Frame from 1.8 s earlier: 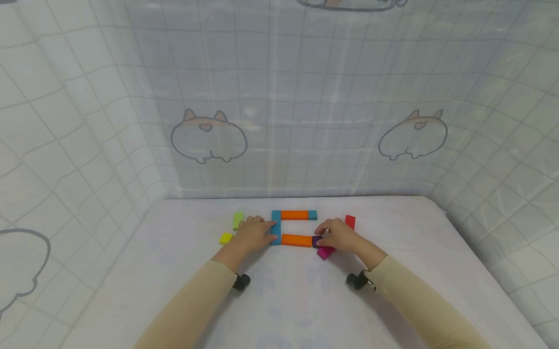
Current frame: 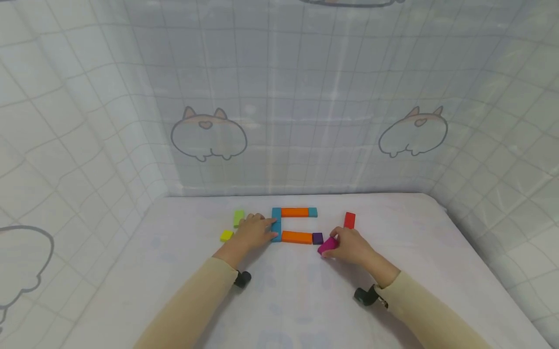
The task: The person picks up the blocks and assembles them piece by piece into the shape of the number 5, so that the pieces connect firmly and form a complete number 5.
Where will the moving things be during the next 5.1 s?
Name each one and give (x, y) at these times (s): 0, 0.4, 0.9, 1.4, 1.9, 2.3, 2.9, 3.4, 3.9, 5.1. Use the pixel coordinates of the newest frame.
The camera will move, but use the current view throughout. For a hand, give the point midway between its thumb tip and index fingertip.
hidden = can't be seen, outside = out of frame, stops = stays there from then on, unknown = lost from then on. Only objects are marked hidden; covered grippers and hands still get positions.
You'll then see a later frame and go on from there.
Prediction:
right hand: (320, 250) (321, 253) (319, 258) (316, 259) (313, 259) (313, 257) (313, 257) (313, 256) (314, 257) (315, 250)

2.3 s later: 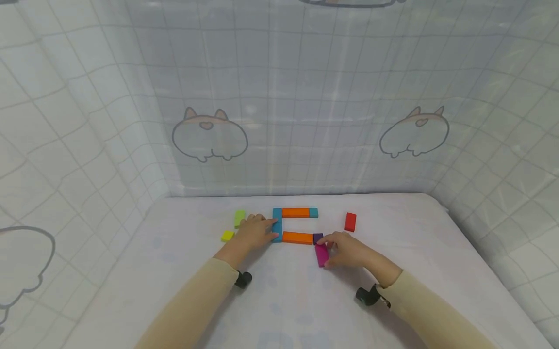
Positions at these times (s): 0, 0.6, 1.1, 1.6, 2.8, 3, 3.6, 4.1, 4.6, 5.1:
right hand: (314, 258) (314, 258) (314, 257) (314, 257) (316, 251) (321, 241) (337, 223) (342, 221) (344, 223) (344, 226)

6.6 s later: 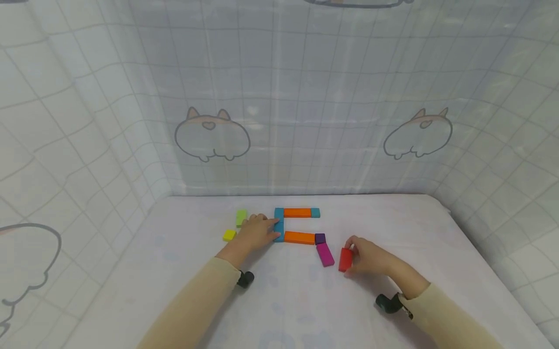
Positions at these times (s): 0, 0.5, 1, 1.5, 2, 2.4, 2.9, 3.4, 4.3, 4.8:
red rectangular block: (346, 260) (343, 269) (339, 275) (336, 277) (334, 279) (330, 280) (326, 280) stops
right hand: (339, 265) (336, 274) (331, 280) (328, 283) (326, 284) (322, 284) (318, 285) stops

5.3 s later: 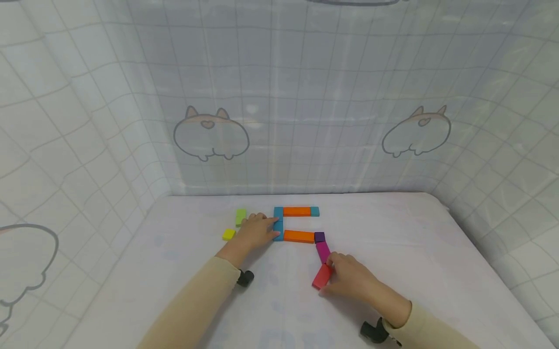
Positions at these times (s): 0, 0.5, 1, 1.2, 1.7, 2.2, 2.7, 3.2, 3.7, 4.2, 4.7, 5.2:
light green rectangular block: (241, 216) (241, 216) (241, 216) (241, 216) (241, 216) (241, 216) (241, 216) (241, 217) (240, 220) (240, 223) (240, 227) (250, 237)
left hand: (271, 228) (271, 227) (270, 227) (267, 226) (251, 217) (239, 215) (233, 215) (233, 217) (232, 221) (232, 225) (233, 229) (243, 241)

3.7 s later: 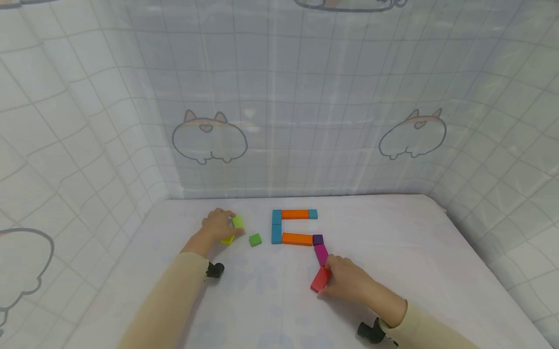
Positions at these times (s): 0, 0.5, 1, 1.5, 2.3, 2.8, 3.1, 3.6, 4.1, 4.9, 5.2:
light green rectangular block: (238, 223) (239, 225) (239, 229) (248, 240) (265, 262) (268, 267) (270, 270) (274, 273) (274, 276) (287, 283) (291, 285)
left hand: (230, 224) (231, 228) (231, 232) (241, 244) (260, 266) (263, 272) (265, 275) (268, 279) (268, 277) (276, 283) (279, 286)

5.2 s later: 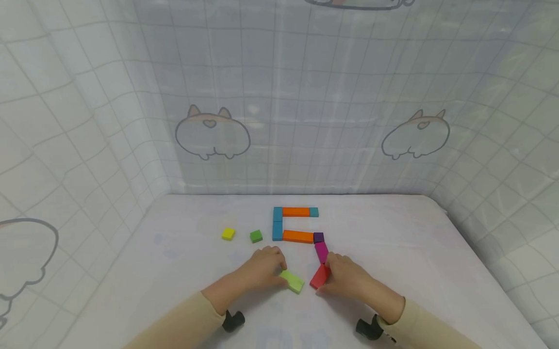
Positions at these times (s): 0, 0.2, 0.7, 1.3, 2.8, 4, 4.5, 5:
left hand: (279, 282) (281, 284) (282, 285) (281, 286) (281, 287) (273, 270) (262, 251) (253, 238)
right hand: (315, 284) (314, 284) (314, 283) (313, 283) (313, 283) (303, 279) (294, 281) (285, 287)

